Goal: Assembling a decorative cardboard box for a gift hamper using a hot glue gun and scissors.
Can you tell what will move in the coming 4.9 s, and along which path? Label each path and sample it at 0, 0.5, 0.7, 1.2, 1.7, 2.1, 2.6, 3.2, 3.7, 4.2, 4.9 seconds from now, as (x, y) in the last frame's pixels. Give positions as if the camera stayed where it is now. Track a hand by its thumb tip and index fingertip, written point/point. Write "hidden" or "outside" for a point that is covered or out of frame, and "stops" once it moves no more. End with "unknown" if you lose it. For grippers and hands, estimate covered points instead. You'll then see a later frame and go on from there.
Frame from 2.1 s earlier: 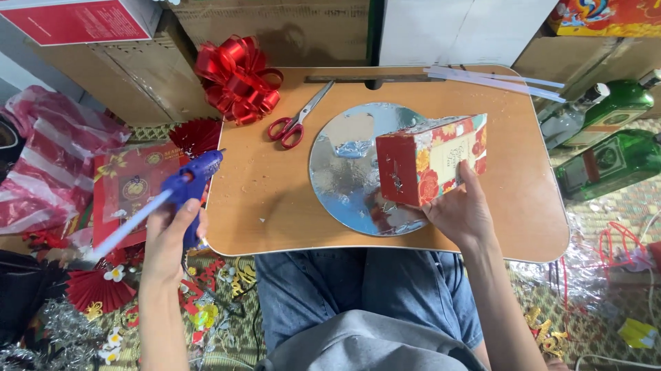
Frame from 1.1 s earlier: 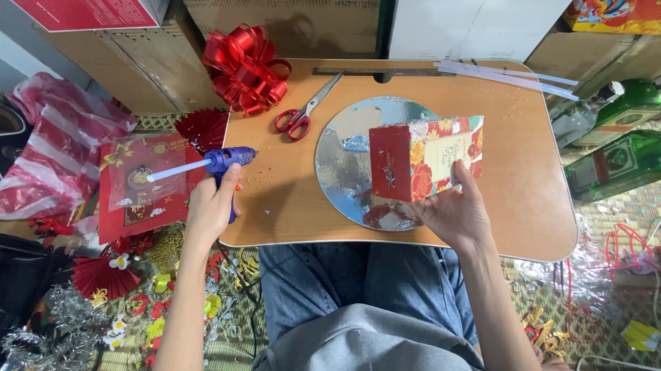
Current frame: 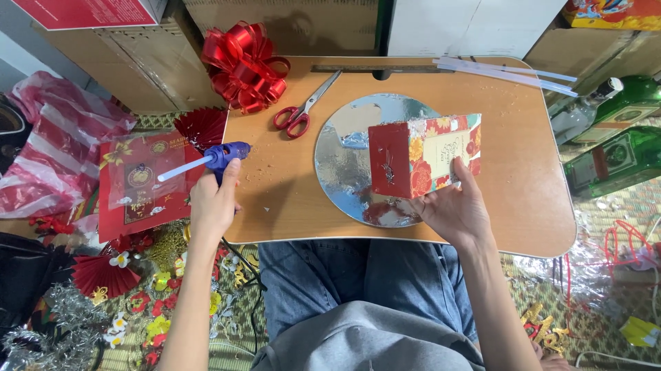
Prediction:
blue hot glue gun: (225, 159) (226, 161) (229, 156) (269, 172) (319, 171) (324, 169) (320, 171) (308, 165) (312, 167) (327, 193) (319, 190)
red floral tea box: (426, 156) (426, 155) (427, 154) (423, 150) (417, 154) (418, 156) (415, 158) (415, 158) (419, 155) (431, 144) (431, 143)
left hand: (239, 162)/(238, 186) (238, 164)/(241, 187) (241, 157)/(245, 181) (247, 179)/(293, 189) (317, 182)/(334, 198) (324, 182)/(335, 202) (319, 183)/(334, 203) (306, 176)/(323, 199) (312, 181)/(324, 196) (322, 201)/(332, 224) (316, 200)/(329, 217)
right hand: (464, 155)/(431, 162) (464, 155)/(433, 162) (466, 152)/(433, 161) (460, 157)/(423, 167) (454, 158)/(417, 169) (457, 157)/(416, 167) (456, 159)/(414, 168) (457, 159)/(415, 170) (459, 161)/(417, 169) (471, 154)/(424, 159) (471, 154)/(422, 160)

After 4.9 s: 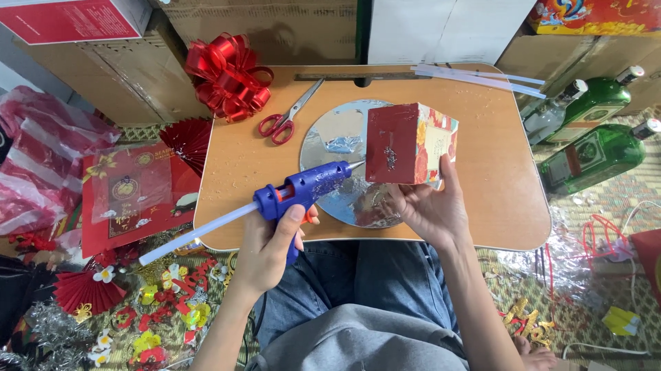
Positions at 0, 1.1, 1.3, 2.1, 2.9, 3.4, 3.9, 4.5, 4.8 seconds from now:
blue hot glue gun: (302, 192) (258, 192) (218, 195) (232, 197) stops
red floral tea box: (411, 144) (423, 147) (440, 122) (389, 90) (383, 93) (376, 106) (378, 96) (383, 99) (379, 104)
left hand: (301, 202)/(314, 219) (277, 204)/(249, 196) (230, 222)/(197, 202) (375, 137)/(342, 66) (365, 132)/(353, 95) (359, 138)/(356, 101) outside (392, 61)/(382, 69) (383, 63)/(381, 61)
right hand: (450, 153)/(404, 161) (464, 148)/(427, 154) (475, 126)/(445, 123) (389, 109)/(404, 54) (386, 101)/(406, 43) (337, 32)/outside outside outside outside

